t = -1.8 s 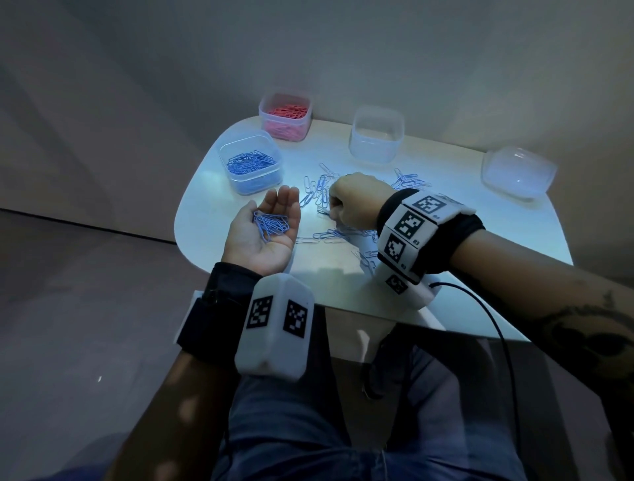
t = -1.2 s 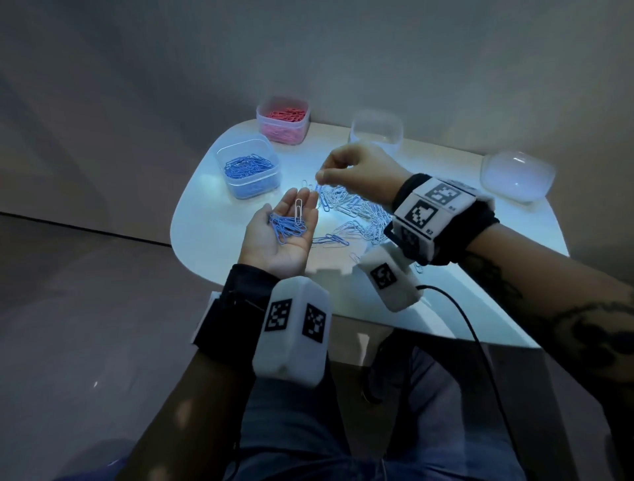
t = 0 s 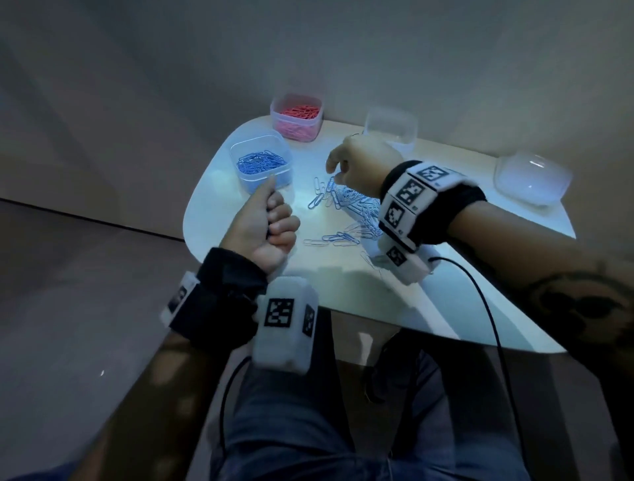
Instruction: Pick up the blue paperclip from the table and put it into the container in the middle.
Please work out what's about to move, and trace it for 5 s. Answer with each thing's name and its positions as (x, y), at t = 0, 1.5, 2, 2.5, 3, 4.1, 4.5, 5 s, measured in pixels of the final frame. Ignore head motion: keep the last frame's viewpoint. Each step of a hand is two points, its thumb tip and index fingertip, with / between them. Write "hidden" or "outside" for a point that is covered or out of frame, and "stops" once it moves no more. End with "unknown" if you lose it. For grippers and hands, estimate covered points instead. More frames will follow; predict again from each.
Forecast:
bunch of blue paperclips: hidden (309, 213) (300, 209) (278, 215) (273, 223) (288, 241) (309, 228) hidden
left hand: (278, 177)/(271, 205) (322, 204)/(327, 185) (303, 187)/(306, 169) (286, 194)/(287, 181) (266, 183)/(272, 210) (270, 208)/(296, 197) (296, 192)/(327, 178) (261, 152)/(253, 186)
right hand: (337, 171)/(325, 167) (360, 199)/(372, 199) (352, 191)/(355, 189) (355, 228)/(352, 231) (338, 232)/(331, 233) (330, 217)/(341, 213) (331, 153)/(342, 165) (363, 182)/(372, 168)

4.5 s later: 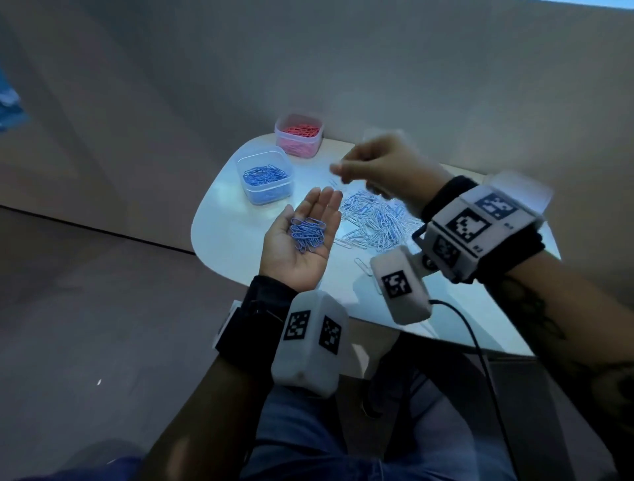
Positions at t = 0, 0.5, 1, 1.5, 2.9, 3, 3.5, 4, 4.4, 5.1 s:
blue paperclip: hidden hidden hidden hidden hidden hidden hidden hidden (344, 183) (394, 169)
pale paperclip: hidden hidden hidden hidden hidden hidden hidden hidden (380, 182) (458, 188)
left hand: (296, 202)/(324, 189) (266, 165)/(258, 195) (283, 157)/(284, 167) (352, 197)/(348, 191) (345, 190)/(344, 188) (339, 188)/(341, 184) (342, 209)/(342, 200) (343, 183)/(346, 182) (349, 187)/(354, 187) (388, 181)/(377, 183)
right hand: (328, 167)/(337, 178) (359, 195)/(367, 182) (359, 202)/(372, 199) (369, 213)/(380, 201) (403, 194)/(403, 191) (395, 181)/(384, 189) (351, 210)/(354, 200) (356, 199)/(367, 204) (382, 190)/(393, 193) (451, 198)/(469, 212)

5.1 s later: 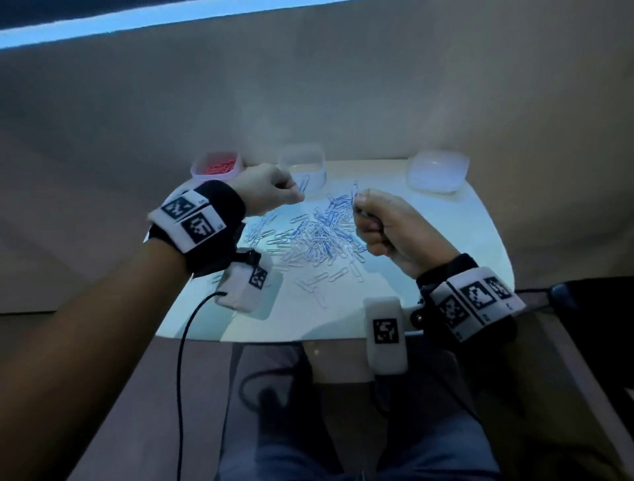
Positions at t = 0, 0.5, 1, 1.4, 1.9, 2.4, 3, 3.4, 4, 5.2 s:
bunch of blue paperclips: hidden hidden hidden hidden hidden hidden hidden hidden (308, 184) (263, 210)
small bunch of blue paperclips: hidden hidden hidden hidden (383, 200) hidden hidden hidden (331, 171) (308, 198)
blue paperclip: (303, 184) (341, 190) (315, 202) (300, 207) hidden hidden hidden hidden hidden hidden
pale paperclip: (355, 190) (345, 198) (327, 194) hidden hidden hidden hidden hidden hidden hidden
left hand: (302, 197)/(291, 202) (337, 204)/(338, 215) (317, 215)/(316, 225) (303, 222)/(298, 230) (317, 216)/(309, 218) (325, 225)/(318, 217) (311, 216)/(317, 210) (308, 215)/(313, 214) (301, 161)/(310, 172) (252, 192)/(267, 166)
right hand: (354, 200)/(368, 211) (342, 206)/(343, 221) (323, 203)/(320, 224) (307, 201)/(311, 218) (371, 185)/(379, 197) (348, 179)/(345, 185) (326, 216)/(317, 206) (334, 215)/(336, 214) (314, 195)/(321, 193) (278, 218)/(287, 218)

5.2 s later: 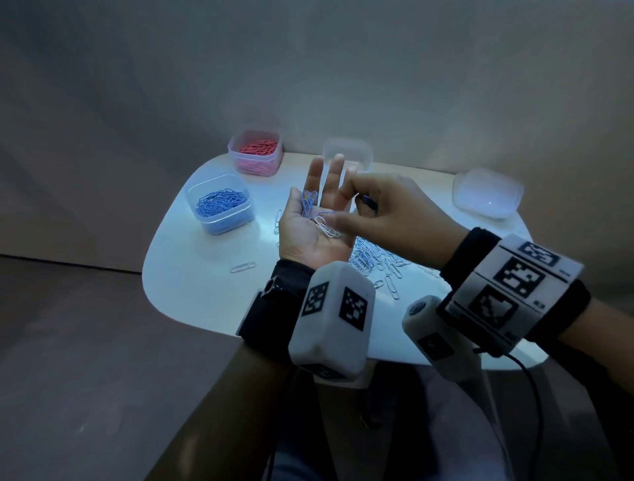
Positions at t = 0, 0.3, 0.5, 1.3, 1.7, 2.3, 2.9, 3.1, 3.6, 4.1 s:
bunch of blue paperclips: (309, 204) (307, 208) (298, 224) hidden hidden hidden hidden hidden hidden hidden
small bunch of blue paperclips: (369, 202) (368, 208) (405, 185) hidden hidden (425, 191) (392, 235) (363, 248) hidden hidden
left hand: (299, 183)/(326, 158) (299, 188)/(323, 160) (289, 203)/(314, 180) (342, 242)/(349, 228) (347, 242)/(350, 239) (334, 245)/(324, 240) (327, 220)/(317, 224) (370, 227)/(357, 236) (312, 216)/(306, 211) (330, 235)/(320, 232)
right hand: (329, 217)/(341, 220) (336, 218)/(342, 228) (379, 195)/(384, 205) (397, 199)/(388, 188) (384, 213)/(381, 206) (413, 181)/(417, 183) (378, 207)/(378, 218) (374, 193)/(338, 216) (368, 210)/(368, 228) (358, 230)/(362, 222)

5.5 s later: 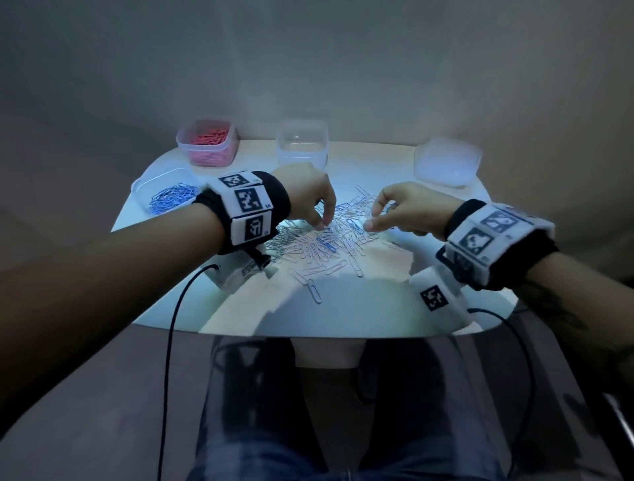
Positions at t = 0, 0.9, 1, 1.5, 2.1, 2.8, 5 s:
bunch of blue paperclips: hidden (263, 180) (259, 176) hidden hidden hidden (260, 202)
left hand: (328, 225)/(331, 219) (283, 163)/(278, 171) (288, 155)/(278, 164) (340, 185)/(314, 205) (332, 234)/(334, 236) (311, 204)/(300, 206) (257, 180)/(282, 164)
right hand: (364, 226)/(377, 220) (336, 214)/(342, 210) (334, 204)/(341, 201) (390, 196)/(393, 188) (361, 229)/(361, 229) (371, 222)/(370, 216) (259, 145)/(256, 145)

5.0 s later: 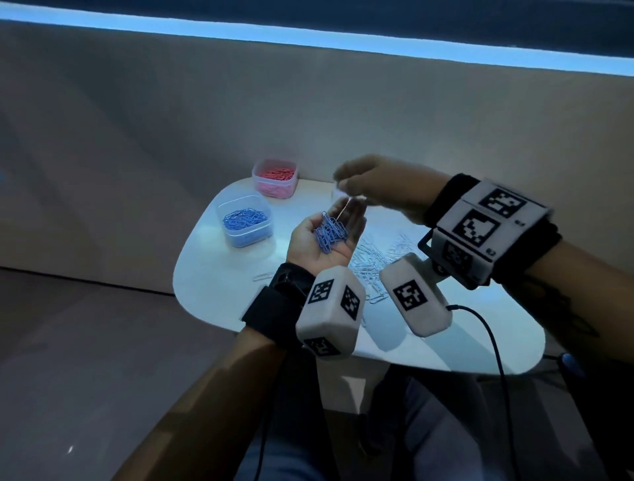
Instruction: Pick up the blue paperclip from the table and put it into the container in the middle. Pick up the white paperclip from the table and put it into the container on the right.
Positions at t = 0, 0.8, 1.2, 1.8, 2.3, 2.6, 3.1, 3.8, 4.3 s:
clear tub of blue paperclips: (245, 220) (245, 220) (251, 220) (346, 189) (339, 185) stops
empty clear square tub: (357, 192) (357, 192) (354, 190) (418, 186) (410, 202) (380, 201) (254, 213) (264, 219) (264, 219)
left hand: (328, 214)/(357, 204) (259, 215)/(262, 209) (230, 216)/(223, 208) (328, 187)/(327, 190) (321, 164)/(316, 181) (294, 227)/(278, 215) (321, 307)/(291, 264) (360, 301)/(314, 258) (374, 318)/(313, 255)
right hand: (342, 188)/(334, 187) (370, 198)/(367, 206) (368, 199)/(356, 180) (443, 190)/(437, 198) (431, 197)/(430, 210) (388, 188)/(394, 191) (275, 211)/(279, 213) (316, 261)/(313, 255) (323, 239)/(320, 241)

